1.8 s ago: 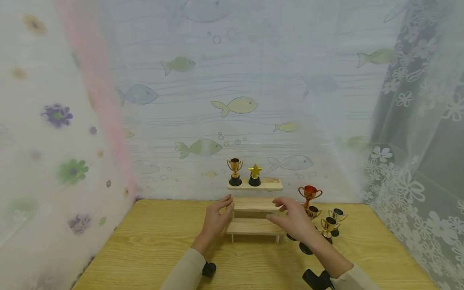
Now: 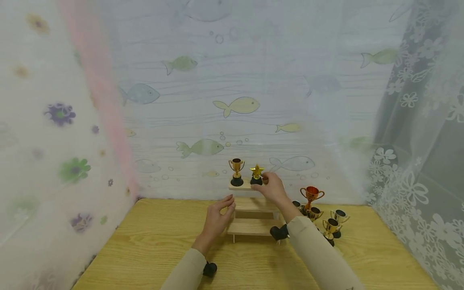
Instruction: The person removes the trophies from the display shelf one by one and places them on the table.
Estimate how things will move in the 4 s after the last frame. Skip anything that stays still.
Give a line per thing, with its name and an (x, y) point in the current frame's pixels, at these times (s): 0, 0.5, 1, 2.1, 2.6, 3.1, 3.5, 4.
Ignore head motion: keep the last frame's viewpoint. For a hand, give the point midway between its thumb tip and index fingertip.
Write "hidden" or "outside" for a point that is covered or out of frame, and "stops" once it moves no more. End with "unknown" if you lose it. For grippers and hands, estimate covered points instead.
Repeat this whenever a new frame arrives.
gold star trophy with black base: (257, 175) (257, 175) (257, 175) (261, 178) (263, 181) (268, 185) (269, 190) (268, 197)
right hand: (255, 179) (253, 181) (253, 182) (257, 184) (259, 188) (268, 195) (267, 201) (264, 207)

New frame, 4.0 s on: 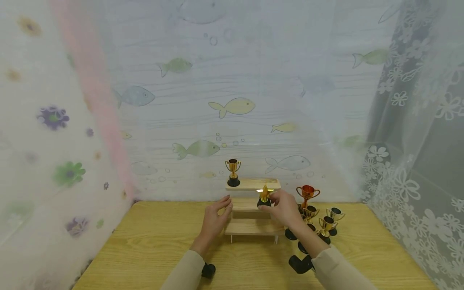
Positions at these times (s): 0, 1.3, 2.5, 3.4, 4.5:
gold star trophy with black base: (265, 197) (260, 218) (241, 233) (231, 247) (231, 254)
right hand: (261, 207) (256, 228) (237, 242) (225, 254) (229, 263)

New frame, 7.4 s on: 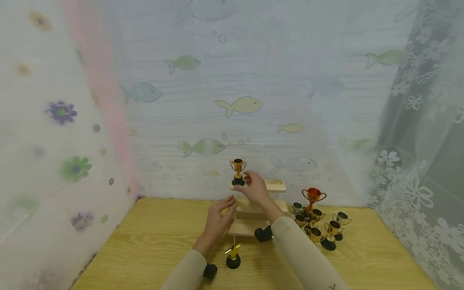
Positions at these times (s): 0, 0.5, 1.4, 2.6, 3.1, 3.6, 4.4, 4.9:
gold cup trophy with black base: (239, 172) (238, 172) (238, 172) (243, 176) (245, 178) (246, 181) (249, 186) (251, 190)
right hand: (237, 179) (236, 179) (235, 181) (239, 186) (241, 189) (242, 192) (244, 198) (245, 200)

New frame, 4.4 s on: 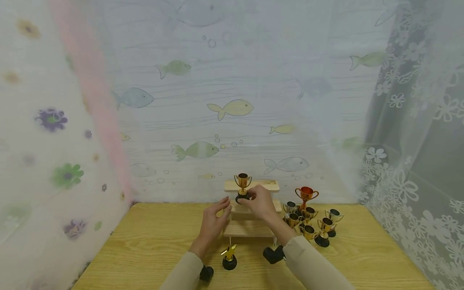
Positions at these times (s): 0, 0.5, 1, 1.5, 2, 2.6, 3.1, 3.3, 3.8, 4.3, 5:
gold cup trophy with black base: (243, 187) (245, 190) (247, 195) (249, 199) (251, 205) (253, 212) (257, 222) (257, 226) (256, 236) (254, 247) (256, 250)
right hand: (238, 199) (240, 201) (241, 207) (244, 212) (246, 216) (247, 222) (252, 232) (253, 239) (252, 248) (251, 256) (254, 261)

